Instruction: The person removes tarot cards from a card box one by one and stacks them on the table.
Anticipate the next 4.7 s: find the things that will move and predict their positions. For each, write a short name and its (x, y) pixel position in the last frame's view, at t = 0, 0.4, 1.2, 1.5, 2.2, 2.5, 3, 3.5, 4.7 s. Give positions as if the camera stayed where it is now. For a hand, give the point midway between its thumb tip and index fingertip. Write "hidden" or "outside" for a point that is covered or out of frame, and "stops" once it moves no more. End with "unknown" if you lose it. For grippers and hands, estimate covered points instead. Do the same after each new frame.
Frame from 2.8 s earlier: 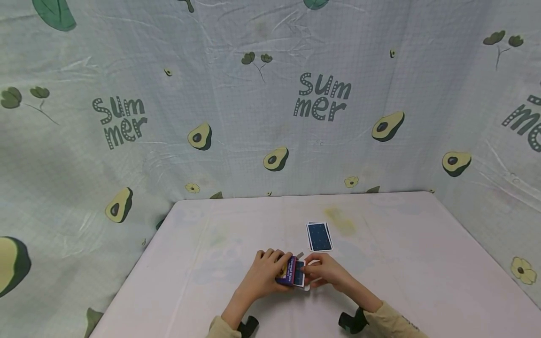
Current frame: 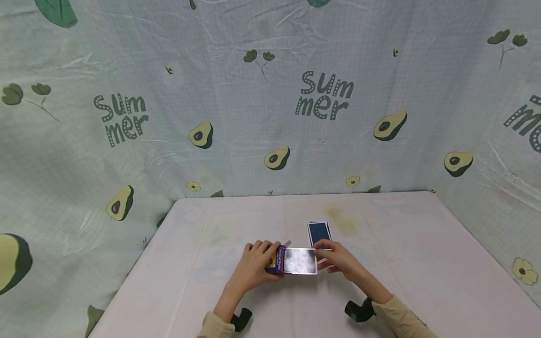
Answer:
blue-backed tarot card: (299, 261) (300, 260) (302, 256) (303, 254) (305, 248) (307, 245) (313, 234) (318, 227) (322, 232)
right hand: (309, 250) (311, 248) (315, 244) (317, 243) (321, 239) (324, 236) (330, 231) (333, 230) (332, 240)

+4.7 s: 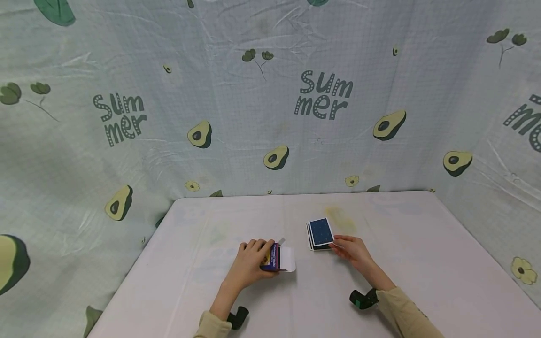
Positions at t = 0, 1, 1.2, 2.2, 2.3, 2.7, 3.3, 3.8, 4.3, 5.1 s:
right hand: (331, 239) (330, 243) (331, 243) (333, 242) (332, 241) (330, 240) (328, 238) (325, 238) (321, 240) (313, 246)

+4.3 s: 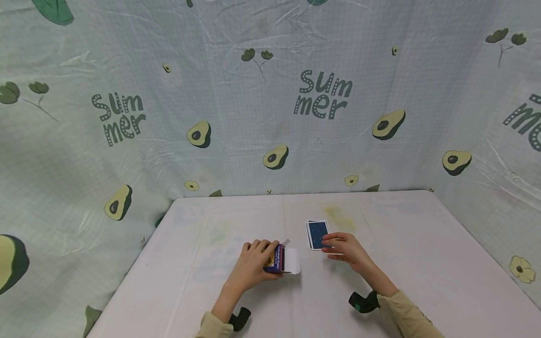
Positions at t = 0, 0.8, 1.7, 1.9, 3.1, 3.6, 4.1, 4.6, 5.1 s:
purple tarot card box: (276, 259) (278, 261) (284, 264) (284, 265) (288, 270) stops
left hand: (277, 259) (280, 262) (285, 265) (286, 265) (290, 270) stops
right hand: (321, 240) (313, 245) (306, 251) (305, 251) (299, 262) stops

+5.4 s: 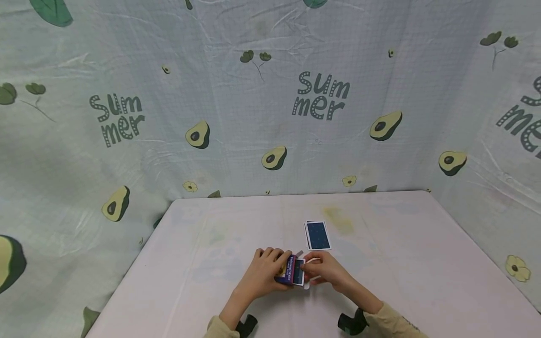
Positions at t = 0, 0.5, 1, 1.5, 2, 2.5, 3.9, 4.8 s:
purple tarot card box: (287, 269) (285, 268) (284, 267) (282, 266) (280, 264) hidden (274, 259) (271, 257)
blue-backed tarot card: (298, 272) (299, 271) (299, 270) (298, 268) (299, 266) (300, 263) (300, 258) (300, 256)
right hand: (298, 264) (298, 262) (300, 259) (302, 255) (305, 252) (307, 250) (312, 245) (314, 244)

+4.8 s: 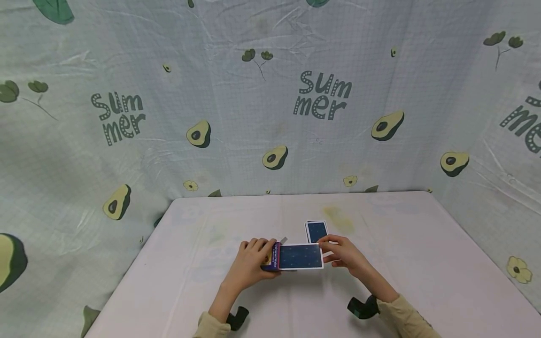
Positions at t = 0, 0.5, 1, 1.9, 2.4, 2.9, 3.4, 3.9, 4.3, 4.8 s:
blue-backed tarot card: (301, 256) (302, 253) (304, 249) (311, 234) (319, 221) (322, 224) (321, 231) stops
left hand: (275, 258) (273, 256) (271, 255) (266, 252) stops
right hand: (315, 244) (318, 241) (321, 238) (327, 231) (330, 231) (331, 236) (331, 240) stops

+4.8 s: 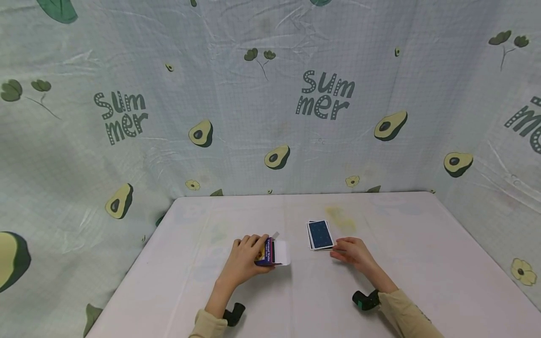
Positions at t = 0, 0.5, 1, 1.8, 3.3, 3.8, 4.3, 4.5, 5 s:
purple tarot card box: (265, 253) (266, 252) (266, 253) (269, 254) (281, 262) (283, 264) (283, 265) (285, 266) (290, 270)
left hand: (268, 253) (268, 252) (268, 252) (271, 253) (282, 262) (285, 264) (285, 265) (287, 266) (291, 270)
right hand: (333, 243) (335, 242) (332, 239) (328, 240) (309, 250) (306, 252) (305, 254) (304, 256) (297, 266)

